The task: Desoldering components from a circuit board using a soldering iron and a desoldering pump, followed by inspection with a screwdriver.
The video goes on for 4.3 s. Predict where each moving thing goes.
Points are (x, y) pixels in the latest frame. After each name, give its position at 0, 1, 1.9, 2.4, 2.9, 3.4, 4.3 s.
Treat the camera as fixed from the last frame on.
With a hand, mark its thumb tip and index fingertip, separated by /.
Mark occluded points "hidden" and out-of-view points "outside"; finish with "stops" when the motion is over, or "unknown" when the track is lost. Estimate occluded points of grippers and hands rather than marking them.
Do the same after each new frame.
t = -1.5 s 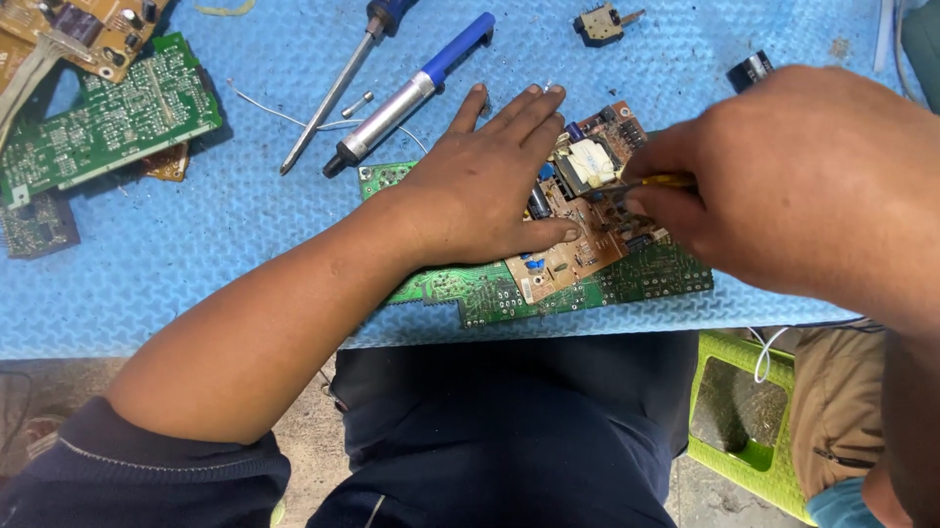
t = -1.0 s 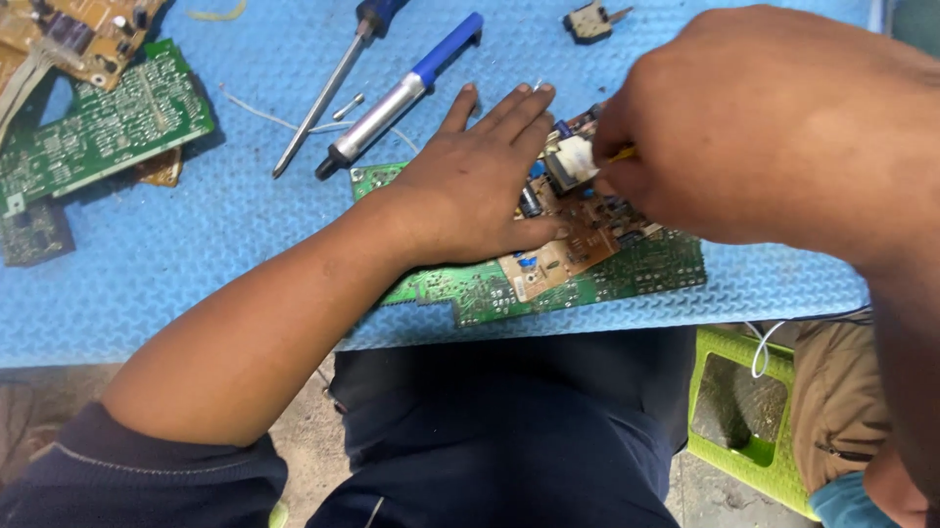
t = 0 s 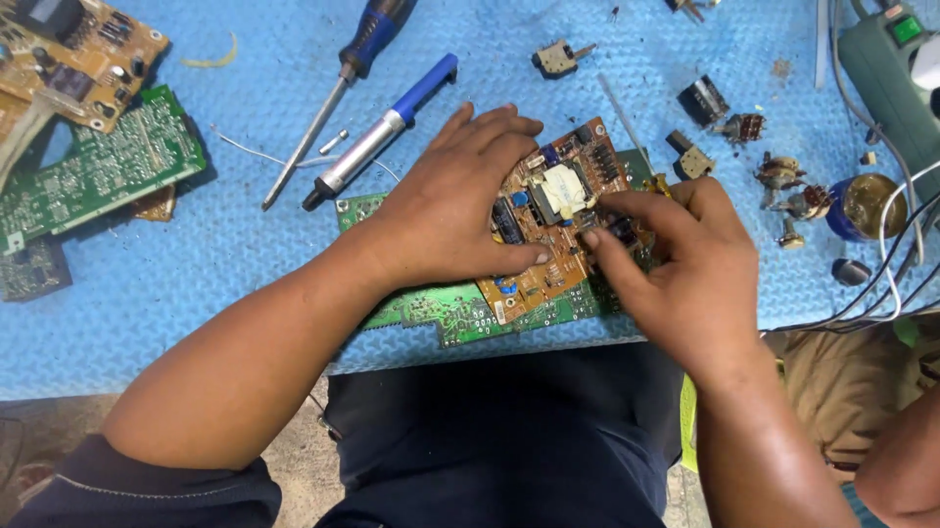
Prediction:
small yellow-handled screwdriver: (655, 179) (653, 159) (639, 153) (638, 135) (734, 238) (731, 292) (738, 251)
brown circuit board with white transformer: (552, 220) (551, 226) (549, 227) (546, 226) (572, 225) (575, 232) (579, 238)
left hand: (543, 265)/(540, 149) (562, 241)/(545, 154) (554, 234)/(544, 164) (555, 240)/(543, 155) (562, 248)/(555, 150) (556, 253)/(565, 156) (559, 254)/(571, 160)
right hand: (598, 229)/(611, 194) (610, 207)/(608, 182) (599, 208)/(598, 175) (601, 181)/(605, 179) (726, 277)/(747, 209) (719, 315)/(736, 278) (737, 272)/(723, 227)

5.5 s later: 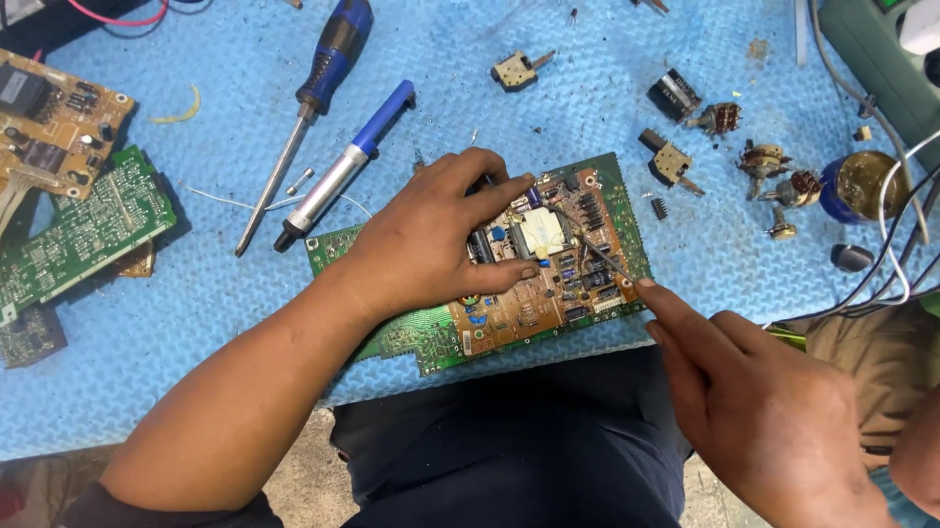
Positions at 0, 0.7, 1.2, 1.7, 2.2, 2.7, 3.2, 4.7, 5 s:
small yellow-handled screwdriver: (639, 287) (626, 281) (606, 276) (625, 289) (621, 299) (601, 310) (650, 309) (651, 270) (649, 264)
right hand: (663, 335)/(649, 279) (640, 327)/(629, 273) (616, 316)/(610, 259) (628, 338)/(624, 264) (626, 350)/(624, 281) (598, 356)/(608, 289) (657, 338)/(650, 282) (675, 314)/(650, 261) (688, 315)/(658, 259)

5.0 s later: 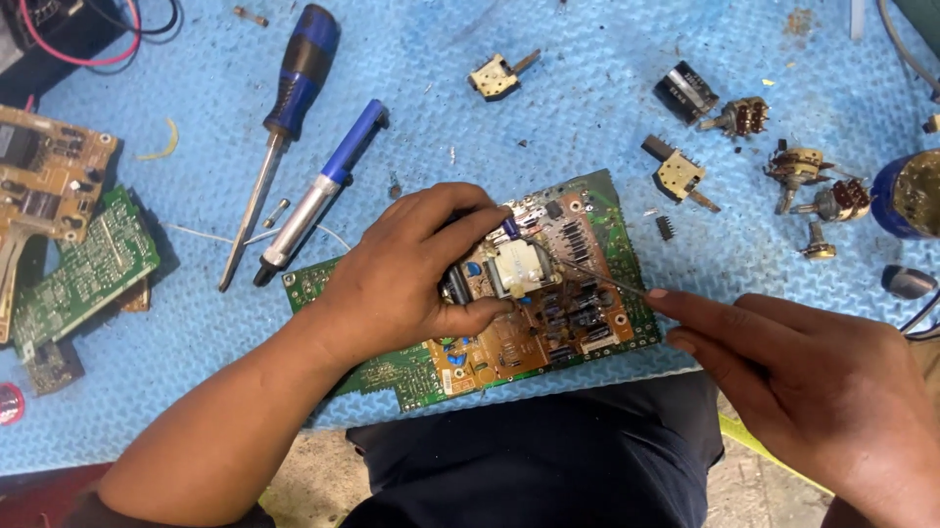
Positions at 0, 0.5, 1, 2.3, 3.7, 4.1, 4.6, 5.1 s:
small yellow-handled screwdriver: (651, 298) (670, 314) (679, 304) (650, 299) (622, 302) (677, 327) (632, 297) (626, 285)
right hand: (693, 359)/(660, 294) (692, 357)/(673, 298) (705, 357)/(682, 295) (674, 346)/(660, 290) (631, 354)/(632, 304) (688, 378)/(679, 301) (659, 353)/(627, 279) (661, 348)/(627, 274)

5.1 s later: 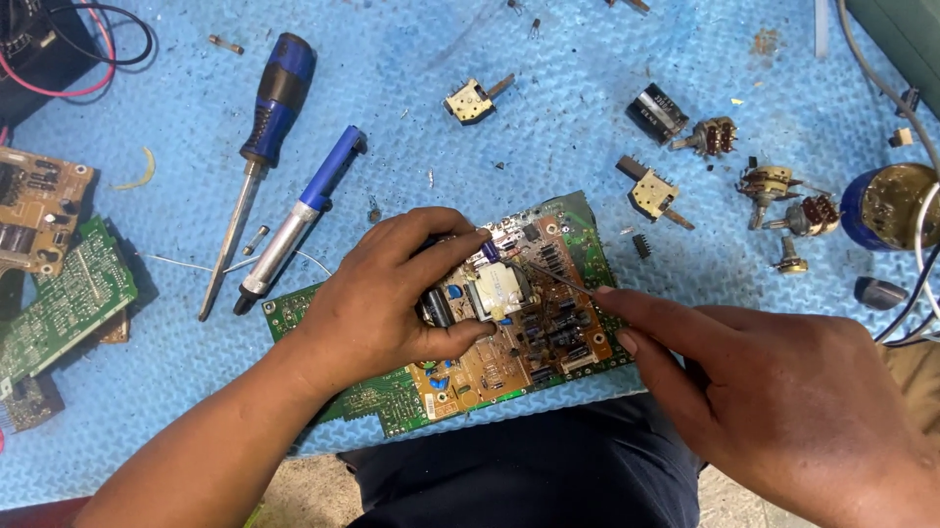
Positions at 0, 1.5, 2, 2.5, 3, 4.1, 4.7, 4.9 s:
small yellow-handled screwdriver: (604, 301) (610, 320) (620, 275) (637, 234) (648, 209) (625, 296) (592, 301) (611, 313)
right hand: (639, 363)/(605, 289) (639, 371)/(618, 310) (645, 319)/(623, 268) (694, 255)/(637, 225) (686, 219)/(631, 200) (645, 336)/(627, 271) (610, 349)/(611, 301) (630, 355)/(623, 302)

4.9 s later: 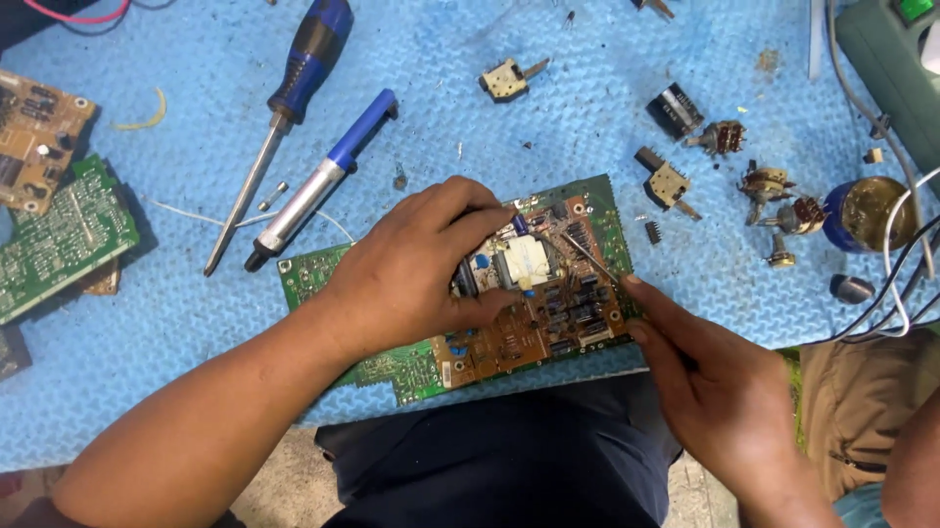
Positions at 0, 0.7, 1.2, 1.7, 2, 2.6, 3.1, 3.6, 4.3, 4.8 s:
small yellow-handled screwdriver: (624, 292) (612, 291) (615, 279) (609, 287) (608, 291) (602, 291) (608, 279) (600, 263) (605, 266) (607, 282)
left hand: (514, 296)/(514, 208) (507, 295)/(510, 206) (506, 297)/(509, 207) (508, 296)/(509, 208) (508, 298)/(508, 206) (506, 299)/(509, 206) (521, 302)/(515, 207) (534, 287)/(526, 200) (532, 282)/(530, 215) (534, 288)/(526, 228)
right hand: (640, 332)/(637, 282) (639, 337)/(624, 283) (654, 339)/(617, 276) (639, 334)/(616, 280) (631, 328)/(617, 282) (619, 319)/(618, 287) (633, 342)/(615, 276) (642, 329)/(609, 260) (642, 321)/(613, 255) (635, 352)/(614, 279)

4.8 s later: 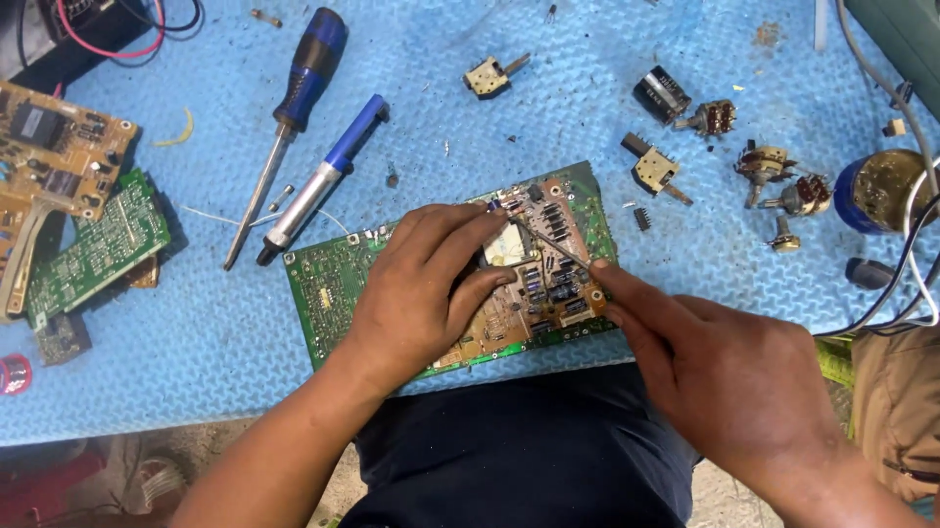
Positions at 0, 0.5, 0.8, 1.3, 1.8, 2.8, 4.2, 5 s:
small yellow-handled screwdriver: (595, 273) (576, 274) (576, 278) (576, 281) (576, 285) (563, 229) (576, 212) (548, 339)
left hand: (510, 277)/(501, 220) (512, 275)/(502, 223) (511, 273)/(500, 221) (509, 271)/(498, 218) (506, 276)/(489, 208) (499, 282)/(486, 224) (507, 273)/(497, 215) (457, 233)/(493, 222)
right hand: (624, 343)/(602, 270) (607, 334)/(582, 274) (598, 333)/(582, 281) (597, 331)/(583, 287) (597, 333)/(586, 283) (550, 257)/(560, 238) (556, 240)/(567, 214) (558, 383)/(545, 319)

